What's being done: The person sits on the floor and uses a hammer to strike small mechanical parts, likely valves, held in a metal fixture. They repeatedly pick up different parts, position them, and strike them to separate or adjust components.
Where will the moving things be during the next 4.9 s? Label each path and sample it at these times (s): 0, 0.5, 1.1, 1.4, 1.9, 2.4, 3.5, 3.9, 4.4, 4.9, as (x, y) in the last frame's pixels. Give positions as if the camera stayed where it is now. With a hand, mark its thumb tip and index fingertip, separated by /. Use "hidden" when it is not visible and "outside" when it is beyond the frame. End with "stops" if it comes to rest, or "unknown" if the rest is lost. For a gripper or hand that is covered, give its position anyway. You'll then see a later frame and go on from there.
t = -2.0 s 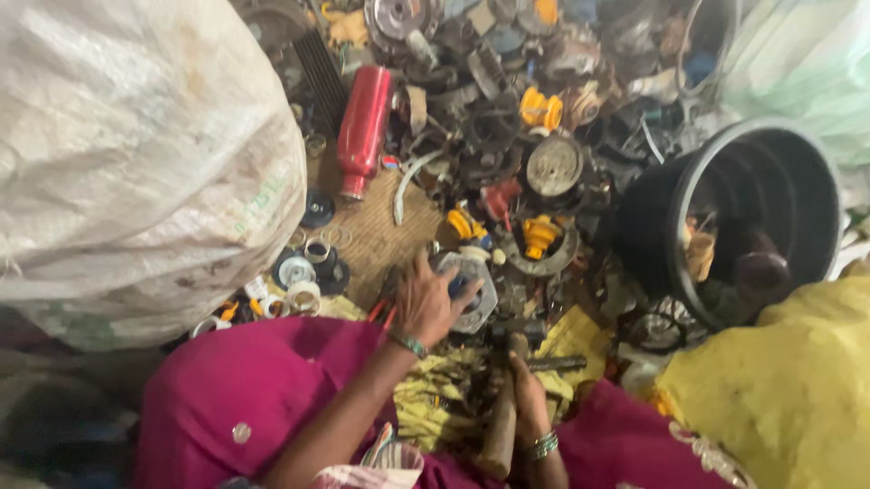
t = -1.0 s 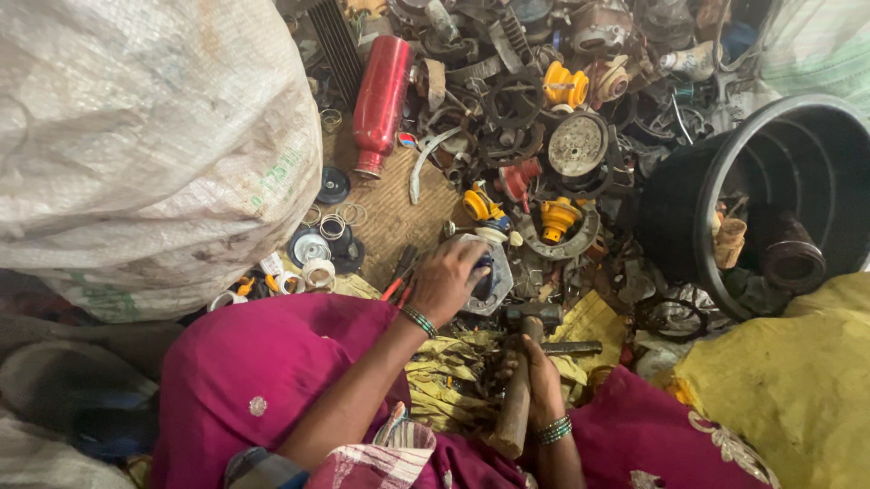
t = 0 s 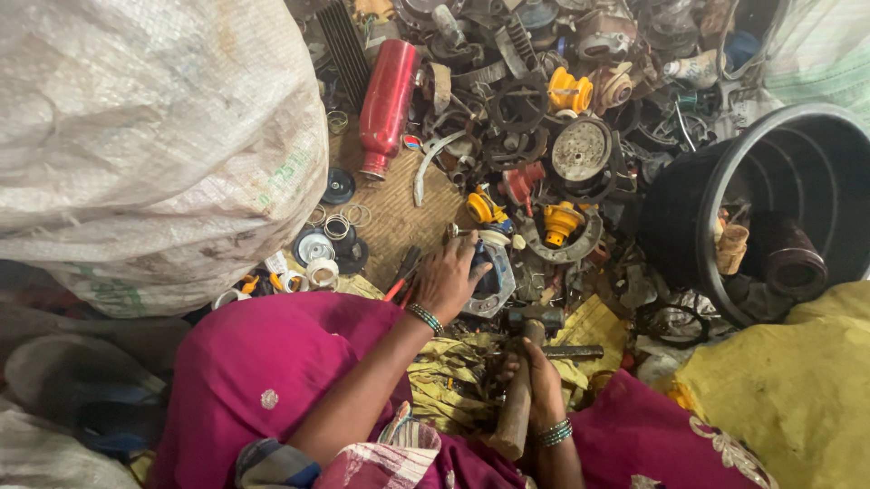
wooden-handled hammer: (522, 372) (522, 372) (521, 372) (523, 373) (591, 353) (548, 354) (759, 437) (563, 355) (708, 407) (557, 359)
blue valve body: (480, 265) (483, 265) (483, 278) (485, 278) (489, 274) (489, 275) (491, 279) (491, 271) (494, 281) (486, 281)
left hand: (490, 265)/(470, 232) (501, 279)/(472, 251) (484, 304)/(473, 269) (473, 292)/(476, 263) (473, 273)/(477, 267) (474, 271)/(478, 268) (473, 276)/(478, 271) (470, 268)/(476, 261) (477, 280)/(481, 272) (465, 277)/(477, 268)
right hand: (526, 340)/(515, 348) (527, 341)/(518, 345) (526, 338)/(516, 345) (523, 340)/(516, 345) (567, 368)/(580, 346) (528, 338)/(543, 327) (754, 406)/(780, 379) (544, 347)/(554, 335) (666, 367)/(688, 345) (539, 358)/(545, 356)

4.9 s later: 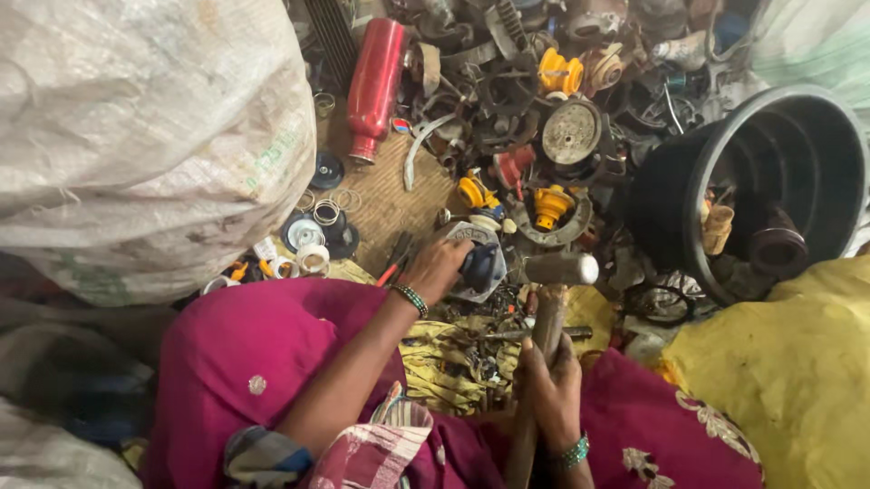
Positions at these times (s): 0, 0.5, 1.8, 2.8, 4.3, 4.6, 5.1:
wooden-handled hammer: (545, 340) (703, 404) (728, 439) (650, 390) (509, 359) stops
blue valve body: (476, 265) (482, 266) (481, 265) (483, 265) (495, 260) (471, 243) (466, 250)
white diaphragm disc with black rim: hidden hidden hidden hidden (499, 259) (476, 228) (468, 248)
left hand: (455, 261)/(467, 252) (466, 260)/(468, 253) (463, 258)/(468, 250) (463, 258)/(468, 254) (484, 291)/(492, 225) (469, 247)/(475, 224) (475, 234)/(475, 229)
right hand: (528, 339)/(534, 337) (693, 357)/(720, 340) (710, 383)/(715, 354) (605, 342)/(619, 326) (488, 345)/(532, 315) (540, 324)/(538, 295) (582, 290)/(593, 278)

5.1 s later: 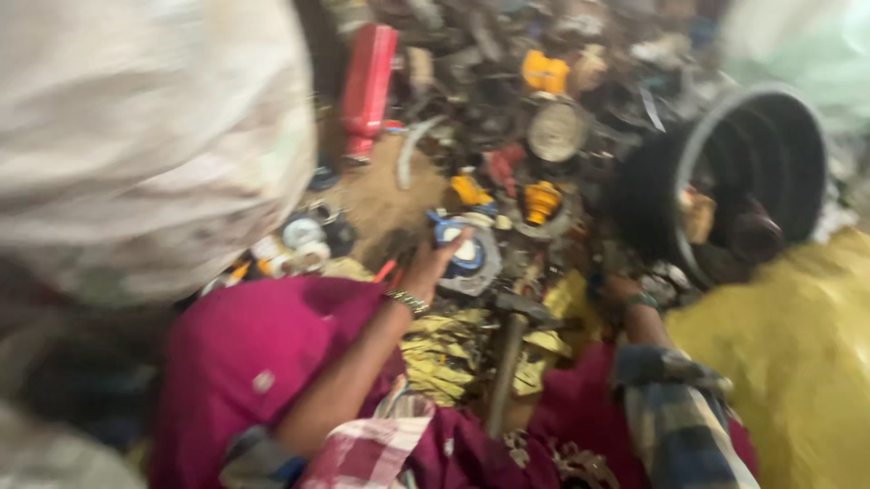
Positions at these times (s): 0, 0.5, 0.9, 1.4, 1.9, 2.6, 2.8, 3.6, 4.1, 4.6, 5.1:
blue valve body: (459, 250) (430, 250) (427, 253) hidden hidden (466, 227) (467, 242) (466, 270) (472, 286) stops
round blue valve cap: (598, 285) (590, 306) (543, 247) (456, 286) (349, 389) outside hidden hidden hidden hidden hidden
white diaphragm disc with black rim: (462, 249) hidden hidden hidden hidden (465, 225) (468, 243) (470, 272) (472, 290) stops
left hand: (468, 234)/(468, 230) (447, 220)/(446, 225) (442, 210)/(428, 227) (463, 211)/(452, 220) (468, 260)/(469, 266) (424, 197)/(448, 201) (437, 212)/(436, 190) (445, 225)/(469, 259) (459, 239)/(454, 270) (461, 248)/(476, 248) (466, 245)/(462, 266)
right hand: (573, 287)/(583, 275) (585, 274)/(597, 262) (555, 244)/(557, 223) (474, 271)/(462, 243) (325, 389)/(306, 348) (501, 249)/(493, 225) (510, 261)/(514, 233) (474, 284)/(485, 247) (485, 279)/(492, 264) (483, 283)/(487, 265) (484, 288)/(488, 273)

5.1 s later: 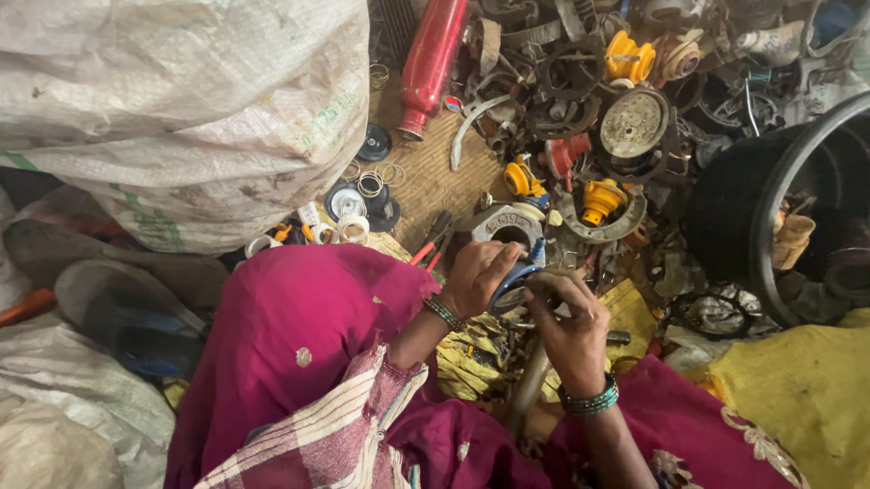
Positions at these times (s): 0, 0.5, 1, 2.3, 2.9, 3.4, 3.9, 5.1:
blue valve body: (513, 285) (516, 285) (512, 294) (510, 287) (507, 289) (509, 270) (508, 267) (512, 262)
left hand: (512, 247)/(504, 268) (518, 249)/(506, 273) (519, 257)/(528, 239) (512, 240)/(520, 255) (515, 254)/(516, 252) (502, 228)/(495, 263) (495, 225)/(489, 265) (506, 235)/(502, 260)
right hand: (526, 295)/(532, 280) (529, 289)/(534, 281) (528, 288)/(527, 271) (521, 289)/(521, 276) (511, 307)/(508, 294) (519, 295)/(512, 280) (504, 292)/(519, 282) (501, 291)/(504, 292)

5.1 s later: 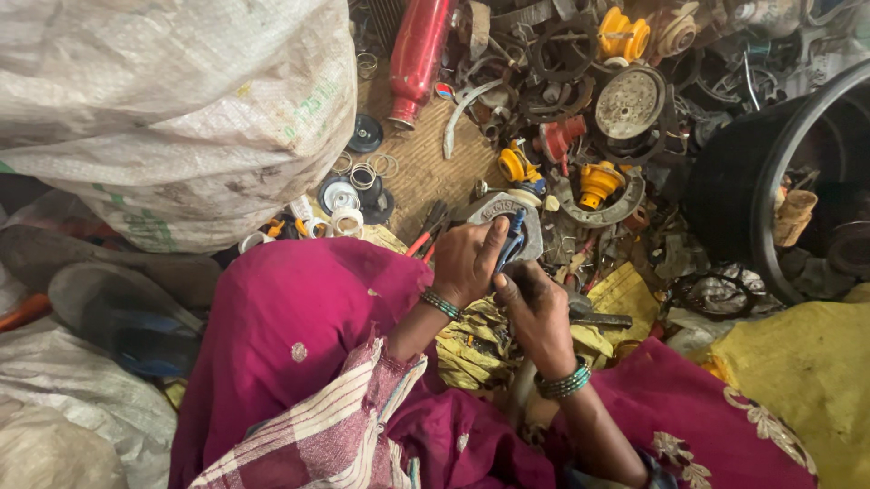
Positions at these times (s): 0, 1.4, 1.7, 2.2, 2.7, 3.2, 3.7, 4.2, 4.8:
blue valve body: (508, 249) (508, 274) (504, 257) (491, 257) (466, 219) (501, 238) (511, 246) (519, 244) (509, 244)
white diaphragm disc with black rim: hidden (509, 278) (504, 272) (496, 263) (460, 227) (418, 185) (371, 137) stops
left hand: (501, 221)/(498, 248) (508, 239)/(501, 222) (499, 219)/(484, 266) (480, 206)/(474, 251) (428, 179)/(452, 187) (484, 198)/(490, 205) (504, 218)/(501, 206) (508, 213)/(496, 220) (501, 198)/(493, 211)
right hand: (498, 279)/(502, 279) (523, 282)/(522, 287) (502, 302)/(509, 301) (494, 304)/(503, 298) (534, 326)/(544, 322) (534, 232)/(546, 215) (530, 260)/(535, 241) (551, 254)/(532, 247) (530, 265)/(523, 251)

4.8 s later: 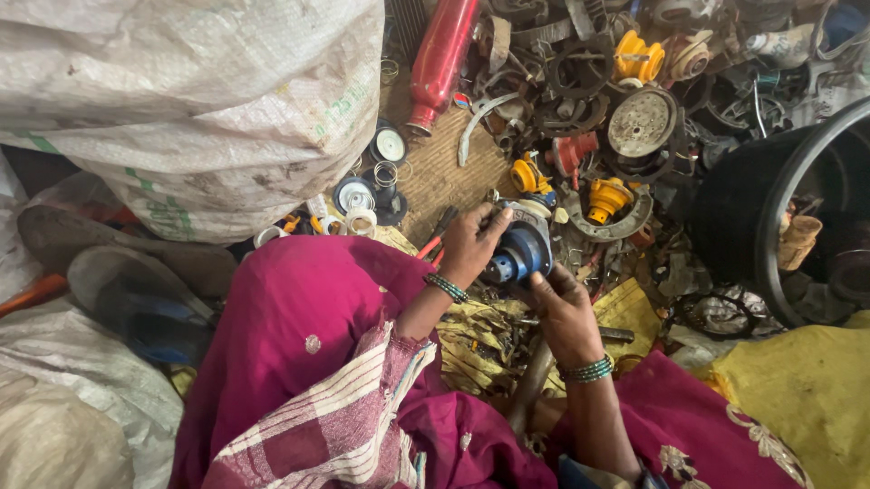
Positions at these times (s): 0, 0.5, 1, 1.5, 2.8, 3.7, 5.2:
blue valve body: (517, 254) (550, 246) (514, 256) (521, 258) outside hidden hidden
left hand: (512, 209)/(502, 221) (465, 181)/(482, 189) (478, 191)/(480, 199) (517, 229)/(519, 230) outside outside (499, 192)/(492, 179)
right hand: (537, 276)/(530, 262) (546, 277)/(555, 267) (520, 279)/(529, 264) (556, 263)/(549, 263) (559, 247)/(551, 240) (558, 245)/(551, 236) (560, 197)/(577, 168)

